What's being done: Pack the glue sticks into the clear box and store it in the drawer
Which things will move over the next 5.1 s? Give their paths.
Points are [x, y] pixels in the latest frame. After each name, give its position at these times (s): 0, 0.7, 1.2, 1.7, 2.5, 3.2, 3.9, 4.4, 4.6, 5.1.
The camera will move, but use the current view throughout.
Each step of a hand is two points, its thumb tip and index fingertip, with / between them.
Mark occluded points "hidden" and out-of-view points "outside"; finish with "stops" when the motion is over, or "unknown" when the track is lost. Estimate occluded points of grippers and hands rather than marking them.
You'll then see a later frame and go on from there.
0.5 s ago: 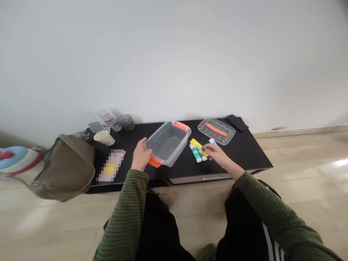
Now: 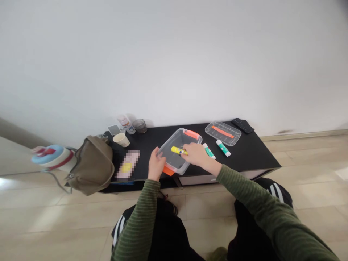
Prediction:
clear plastic box with orange latches: [179, 151] [182, 151] [183, 150] [184, 150] [185, 150] stops
yellow glue stick: [179, 151] hidden hidden hidden hidden hidden [174, 161] stops
green glue stick with white cap: [223, 148] [223, 148] [220, 144] [222, 146] [177, 153] [178, 162] stops
green glue stick with white cap: [209, 152] [209, 152] [209, 152] [209, 152] [209, 152] [209, 152] [213, 146] [214, 147] [217, 142] [179, 147]
left hand: [164, 158]/[159, 147] [167, 157]/[162, 147] [168, 157]/[163, 148] [168, 157]/[163, 148] [169, 156]/[165, 147] stops
right hand: [182, 154]/[184, 152] [177, 157]/[176, 157] [220, 143]/[218, 139] [222, 151]/[225, 149] [182, 158]/[184, 155] [186, 164]/[182, 162] [216, 143]/[216, 143] [214, 151]/[218, 150] [216, 146]/[218, 145] [183, 151]/[186, 148]

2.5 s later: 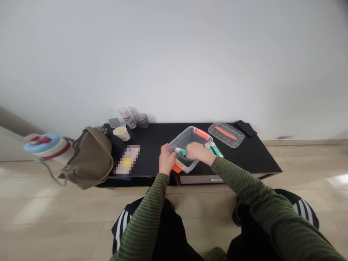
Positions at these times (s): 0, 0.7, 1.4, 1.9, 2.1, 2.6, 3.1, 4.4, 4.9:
clear plastic box with orange latches: [189, 149] [189, 149] [190, 148] [190, 148] [190, 149] [191, 148] [192, 148] [193, 148] [197, 148]
green glue stick with white cap: [182, 152] [182, 161] [186, 159] stops
green glue stick with white cap: [216, 149] [216, 149] [218, 147] [218, 148] [222, 144] [187, 146] [186, 155] [199, 154] [199, 154]
green glue stick with white cap: [209, 149] [209, 149] [209, 149] [209, 149] [209, 149] hidden hidden [221, 145] [199, 145]
left hand: [173, 154]/[169, 145] [173, 154]/[169, 145] [173, 154]/[169, 145] [174, 154]/[170, 145] [174, 153]/[170, 145] [174, 153]/[171, 144] [175, 153]/[171, 144] [175, 152]/[172, 144] [182, 150]/[180, 140]
right hand: [186, 157]/[188, 153] [190, 163]/[185, 161] [221, 144]/[221, 144] [217, 152]/[221, 151] [221, 147]/[222, 146] [188, 149]/[191, 147] [191, 160]/[191, 156] [220, 148]/[222, 150] [202, 149]/[206, 147]

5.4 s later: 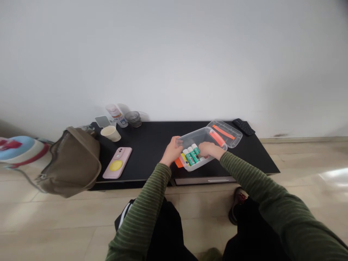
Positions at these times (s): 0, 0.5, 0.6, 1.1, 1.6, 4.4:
clear plastic box with orange latches: [200, 148] [202, 148] [203, 147] [206, 146] stops
clear lid with orange handle: [225, 133] [225, 133] [225, 133] [226, 130] [232, 124] [212, 139]
left hand: [181, 148]/[181, 138] [183, 147]/[183, 137] [183, 147]/[184, 137] [186, 144]/[188, 133] [187, 134]/[186, 135] [193, 141]/[190, 138]
right hand: [201, 158]/[201, 156] [213, 135]/[209, 134] [227, 132]/[224, 130] [230, 148]/[227, 147] [241, 133]/[241, 132] [225, 138]/[224, 135]

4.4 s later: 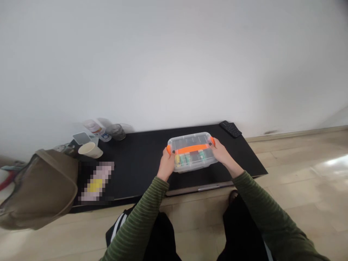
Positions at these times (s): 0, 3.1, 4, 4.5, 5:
clear plastic box with orange latches: [191, 154] [195, 226] [190, 214] [186, 209] [186, 209]
clear lid with orange handle: [191, 149] [194, 221] [191, 210] [185, 205] [185, 205]
white cabinet drawer: [208, 187] [208, 187] [208, 187] [222, 233] [213, 211]
left hand: [175, 151]/[173, 148] [179, 211]/[176, 199] [179, 211]/[180, 201] [197, 248]/[199, 257] [194, 216]/[196, 222]

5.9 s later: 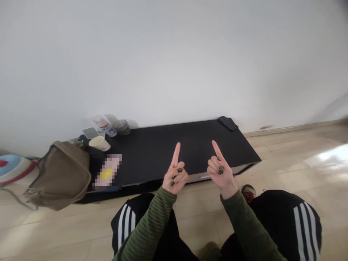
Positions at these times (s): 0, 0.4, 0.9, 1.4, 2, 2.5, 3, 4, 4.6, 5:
clear plastic box with orange latches: [191, 182] [191, 182] [191, 182] [191, 182] [191, 182] [191, 182] [190, 187] [203, 169] [194, 144] [195, 142]
clear lid with orange handle: [190, 179] [190, 179] [190, 179] [190, 179] [190, 179] [190, 179] [190, 183] [205, 167] [194, 143] [194, 142]
white cabinet drawer: [206, 177] [206, 177] [206, 177] [208, 176] [208, 177] [209, 191] [217, 207] [208, 192] [208, 176] [208, 176]
left hand: [183, 170]/[181, 148] [181, 167]/[177, 145] [183, 158]/[180, 158] [178, 159]/[175, 159] [187, 178]/[189, 175] [199, 197]/[198, 195] [203, 211]/[200, 208] [207, 198]/[209, 189] [168, 141]/[168, 146] [173, 144]/[172, 142]
right hand: [217, 161]/[219, 155] [217, 161]/[216, 147] [207, 183]/[209, 185] [208, 177]/[210, 180] [209, 179]/[212, 183] [209, 184]/[209, 189] [208, 184]/[210, 184] [229, 162]/[227, 158] [212, 143]/[212, 147] [211, 140]/[215, 146]

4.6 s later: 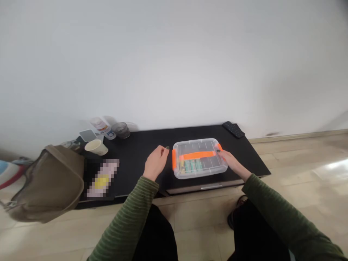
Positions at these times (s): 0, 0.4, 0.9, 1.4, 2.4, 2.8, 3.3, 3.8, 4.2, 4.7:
clear plastic box with orange latches: [199, 160] [198, 159] [197, 158] [194, 159] [174, 153] [174, 153] [177, 155] [179, 155] [173, 156] [167, 158]
clear lid with orange handle: [198, 155] [197, 154] [196, 153] [194, 153] [214, 135] [212, 136] stops
green glue stick with white cap: [193, 165] [193, 165] [193, 165] [193, 165] [193, 165] [193, 165] [193, 165] [180, 157] [174, 149] [192, 166]
green glue stick with white cap: [198, 165] [198, 165] [198, 165] [198, 165] [198, 165] [198, 165] [186, 151] [184, 152] [177, 152] [195, 173]
left hand: [169, 149]/[169, 155] [175, 152]/[174, 149] [173, 150]/[174, 147] [169, 152]/[172, 152] [149, 154]/[151, 154] [148, 155]/[151, 155] [152, 157]/[156, 153] [153, 163]/[154, 157] [146, 163]/[148, 158] [182, 173]/[179, 159]
right hand: [217, 153]/[217, 156] [216, 149]/[220, 156] [217, 139]/[214, 138] [211, 144]/[209, 136] [223, 142]/[217, 141] [225, 145]/[220, 140] [185, 158]/[188, 155] [181, 164]/[185, 151] [181, 157]/[178, 146] [196, 168]/[189, 160]

